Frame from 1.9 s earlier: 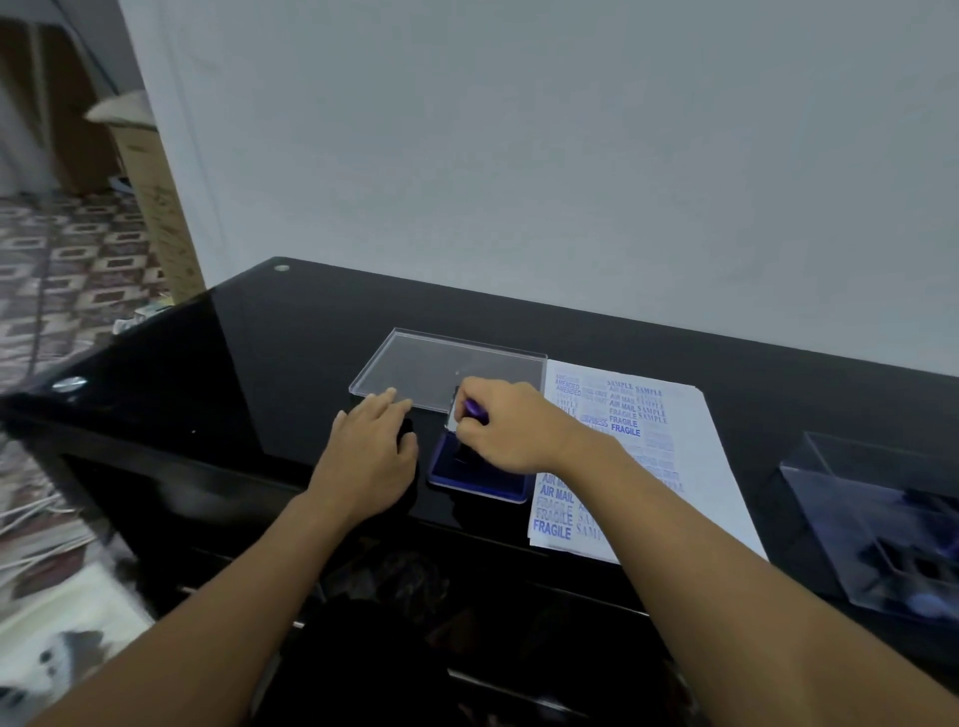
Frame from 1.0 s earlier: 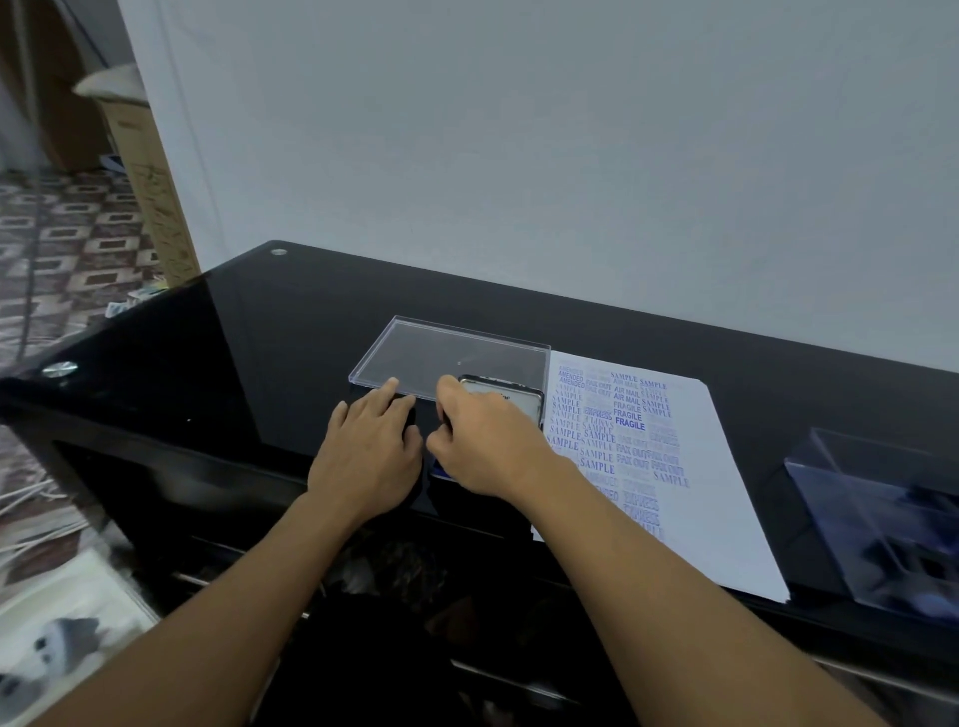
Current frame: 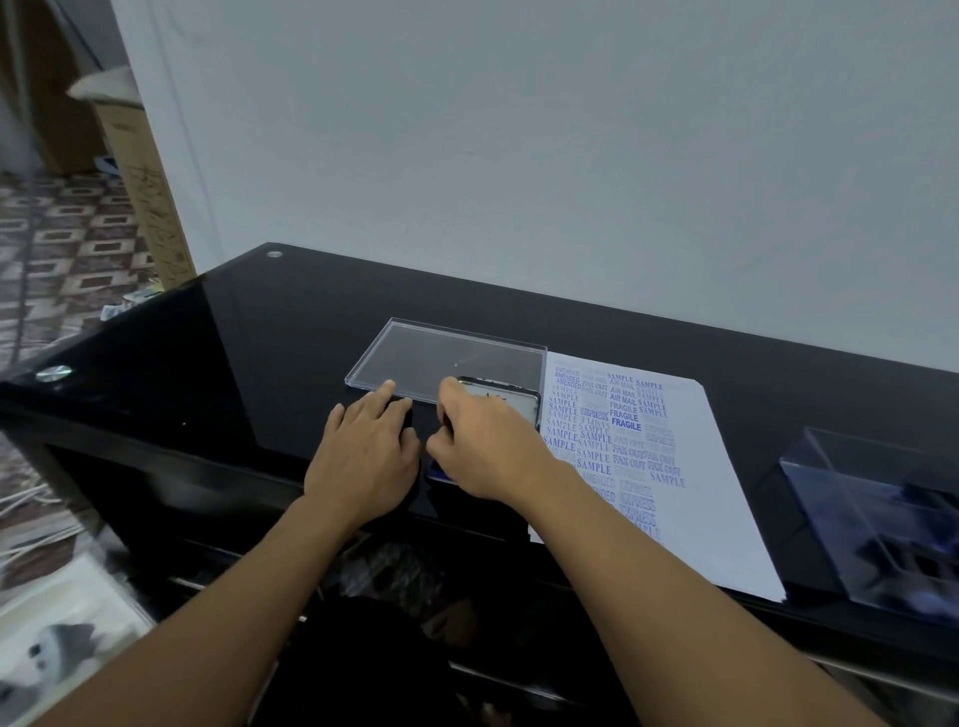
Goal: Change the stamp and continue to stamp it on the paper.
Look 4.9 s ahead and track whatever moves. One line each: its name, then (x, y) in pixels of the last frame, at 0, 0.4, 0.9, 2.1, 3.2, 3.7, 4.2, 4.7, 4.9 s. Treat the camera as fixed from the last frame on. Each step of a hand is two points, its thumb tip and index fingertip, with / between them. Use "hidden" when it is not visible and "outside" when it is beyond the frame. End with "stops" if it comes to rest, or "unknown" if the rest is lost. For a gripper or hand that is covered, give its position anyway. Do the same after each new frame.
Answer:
purple-handled rubber stamp: (447, 426) (441, 426) (443, 425) (450, 422) (695, 463) (684, 471) (670, 477) stops
left hand: (407, 426)/(408, 401) (406, 426)/(407, 401) (407, 426)/(408, 403) (407, 426)/(406, 393) (632, 448)/(634, 417) (621, 468)/(623, 456) (625, 468)/(625, 453) stops
right hand: (443, 429)/(452, 419) (438, 428)/(447, 418) (441, 428)/(450, 418) (444, 427)/(453, 419) (687, 434)/(708, 453) (672, 445)/(696, 461) (661, 447)/(686, 463) stops

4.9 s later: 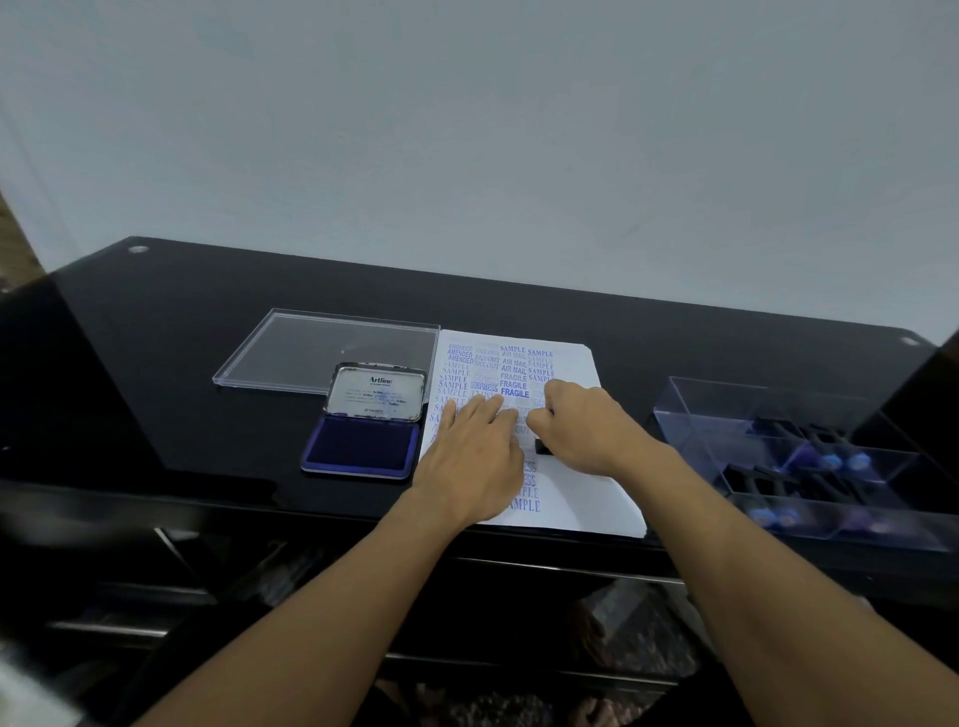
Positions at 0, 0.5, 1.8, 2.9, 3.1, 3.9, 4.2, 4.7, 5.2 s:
purple-handled rubber stamp: (545, 436) (544, 437) (544, 436) (564, 416) (575, 393) (507, 388) (423, 386) (385, 412) (375, 417)
left hand: (509, 434)/(512, 414) (510, 433)/(512, 411) (508, 434)/(511, 415) (506, 434)/(512, 406) (504, 412)/(510, 388) (355, 365)/(364, 336) (297, 388)/(304, 360) (287, 412)/(301, 375) (288, 415)/(299, 373)
right hand: (534, 408)/(555, 422) (534, 409)/(557, 424) (535, 409)/(557, 423) (557, 384)/(574, 403) (575, 372)/(595, 388) (506, 359)/(523, 382) (408, 393)/(422, 400) (374, 415)/(387, 416) (376, 416)/(379, 416)

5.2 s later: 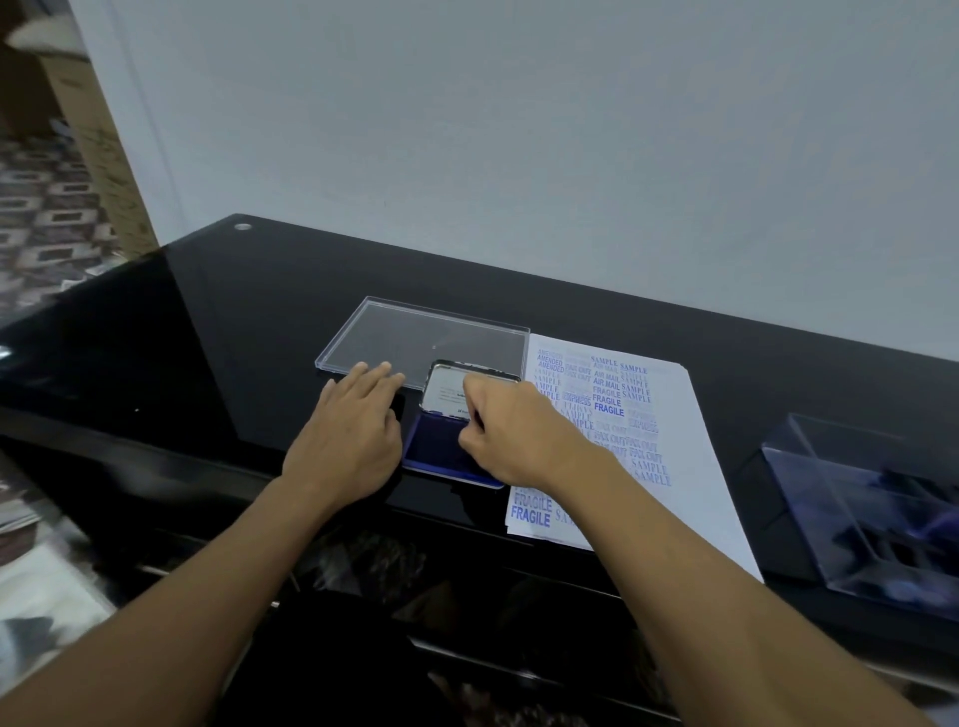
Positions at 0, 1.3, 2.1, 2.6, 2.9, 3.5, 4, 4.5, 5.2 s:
purple-handled rubber stamp: (477, 421) (471, 419) (474, 418) (480, 417) (475, 417) (471, 417) (472, 415) (528, 394) (698, 454)
left hand: (385, 406)/(396, 365) (386, 405)/(398, 365) (386, 404)/(398, 366) (386, 406)/(398, 366) (386, 405)/(398, 365) (382, 403)/(396, 363) (395, 387)/(411, 348) (458, 369)/(476, 324) (620, 440)/(622, 404)
right hand: (476, 420)/(483, 421) (472, 419)/(481, 419) (471, 418)/(482, 418) (476, 419)/(488, 419) (474, 420)/(484, 418) (470, 418)/(479, 418) (469, 418)/(479, 417) (526, 380)/(539, 384) (686, 439)/(700, 449)

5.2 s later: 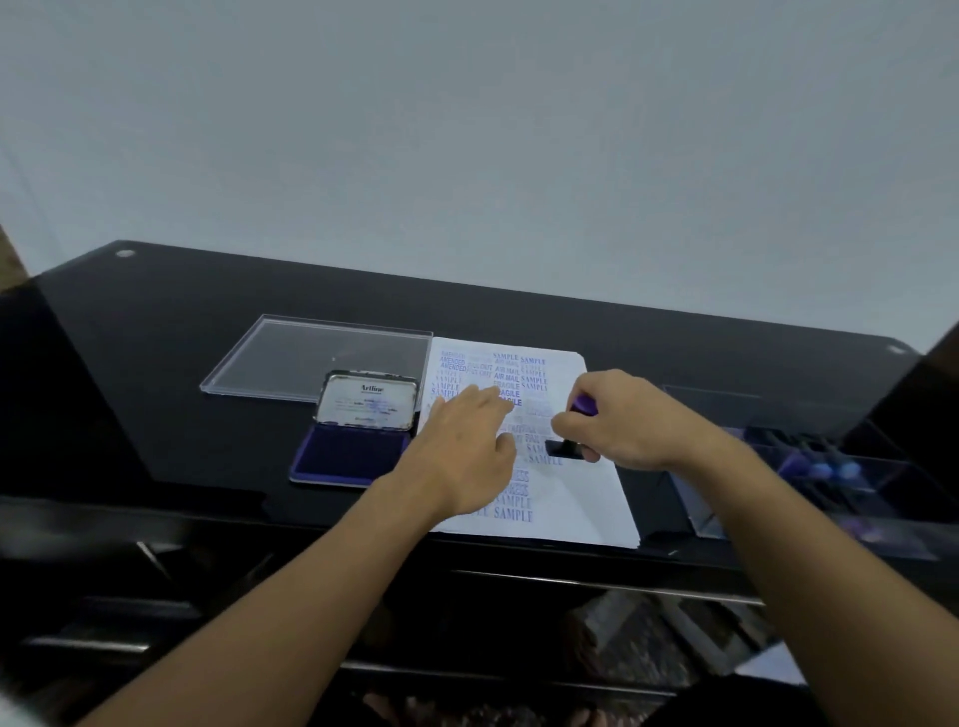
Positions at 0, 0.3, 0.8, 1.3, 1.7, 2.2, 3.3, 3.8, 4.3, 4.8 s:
purple-handled rubber stamp: (572, 432) (560, 438) (555, 443) (551, 447) (546, 450) stops
left hand: (506, 428)/(511, 395) (508, 441)/(515, 409) (503, 448)/(513, 436) (506, 446)/(516, 423) (505, 446)/(514, 435) (504, 447)/(515, 432) (505, 451)/(516, 440) (505, 446)/(515, 424) stops
right hand: (560, 419)/(574, 427) (545, 424)/(568, 434) (539, 428)/(565, 436) (535, 431)/(560, 440) stops

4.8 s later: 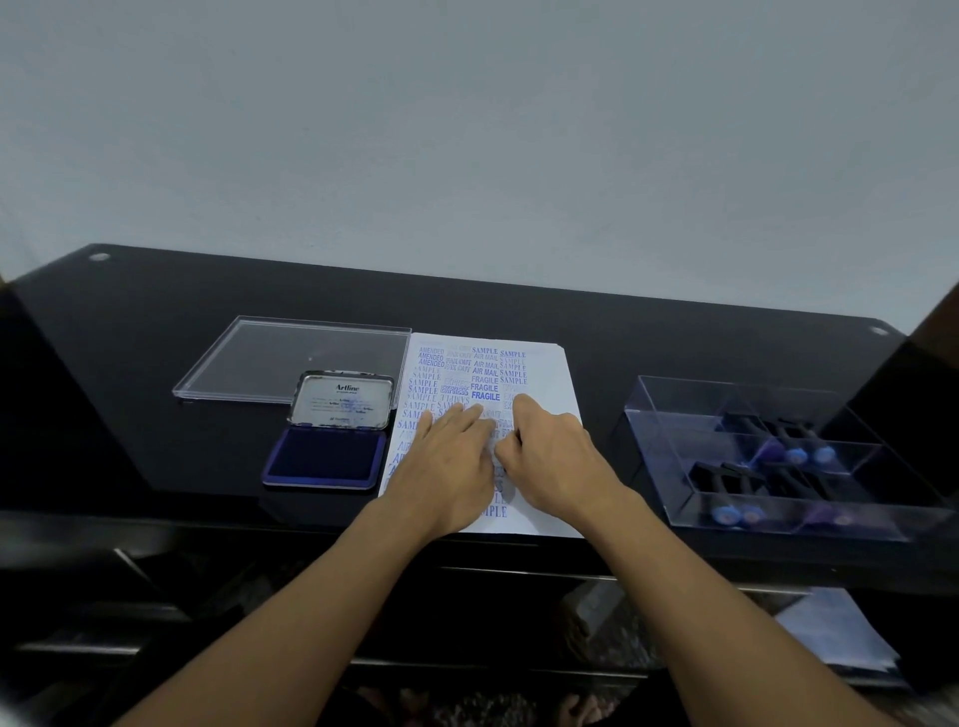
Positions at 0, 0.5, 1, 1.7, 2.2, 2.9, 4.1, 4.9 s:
purple-handled rubber stamp: (517, 438) (516, 437) (515, 433) (564, 340) (569, 336) (693, 329) (654, 419) (649, 430)
left hand: (482, 442)/(491, 417) (482, 440)/(491, 415) (482, 441)/(493, 417) (478, 366)/(486, 336) (483, 363)/(486, 330) (558, 311)/(561, 280) (656, 424)/(654, 387) (668, 409)/(673, 392)
right hand: (510, 433)/(527, 439) (509, 431)/(525, 439) (510, 429)/(527, 438) (559, 324)/(579, 336) (568, 320)/(578, 333) (700, 311)/(696, 323) (662, 409)/(673, 407) (733, 386)/(716, 398)

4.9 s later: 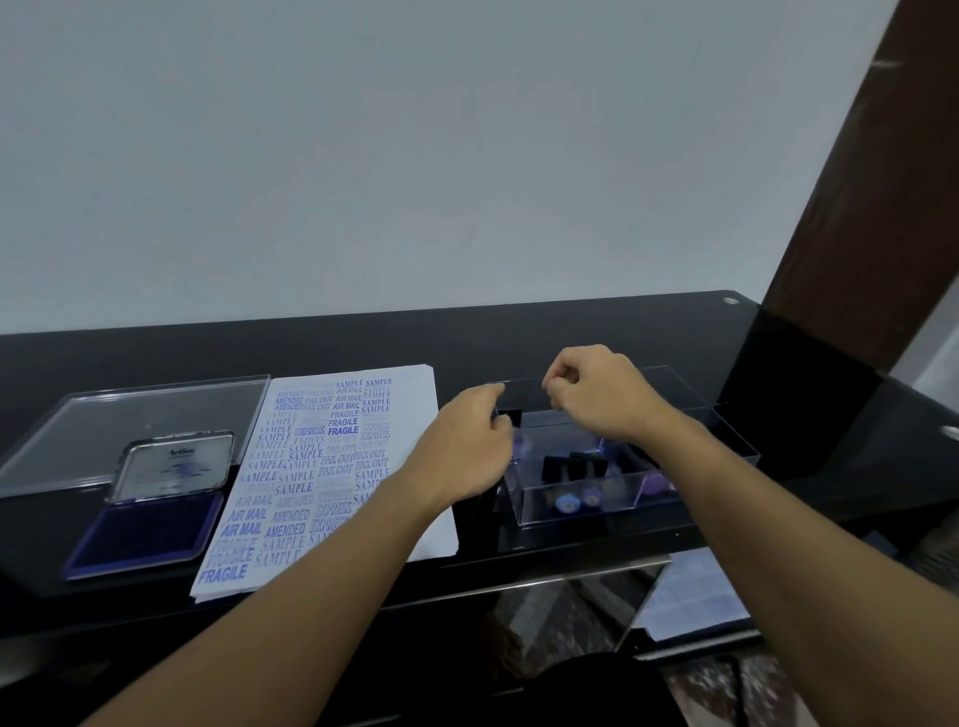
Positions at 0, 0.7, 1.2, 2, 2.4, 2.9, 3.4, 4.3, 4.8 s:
blue-handled rubber stamp: (562, 489) (562, 489) (566, 486) (419, 401) (267, 415) (157, 461) (114, 475) (107, 496) (107, 497)
left hand: (496, 413)/(507, 394) (524, 444)/(526, 410) (504, 441)/(508, 408) (310, 420)/(312, 379) (156, 442)/(167, 401) (54, 486)/(66, 448) (61, 516)/(72, 470) stops
right hand: (557, 379)/(545, 392) (560, 470)/(561, 488) (529, 450)/(551, 462) (409, 387)/(407, 399) (260, 402)/(259, 412) (130, 448)/(140, 458) (87, 484)/(93, 495) (83, 492)/(107, 495) (85, 495)/(104, 497)

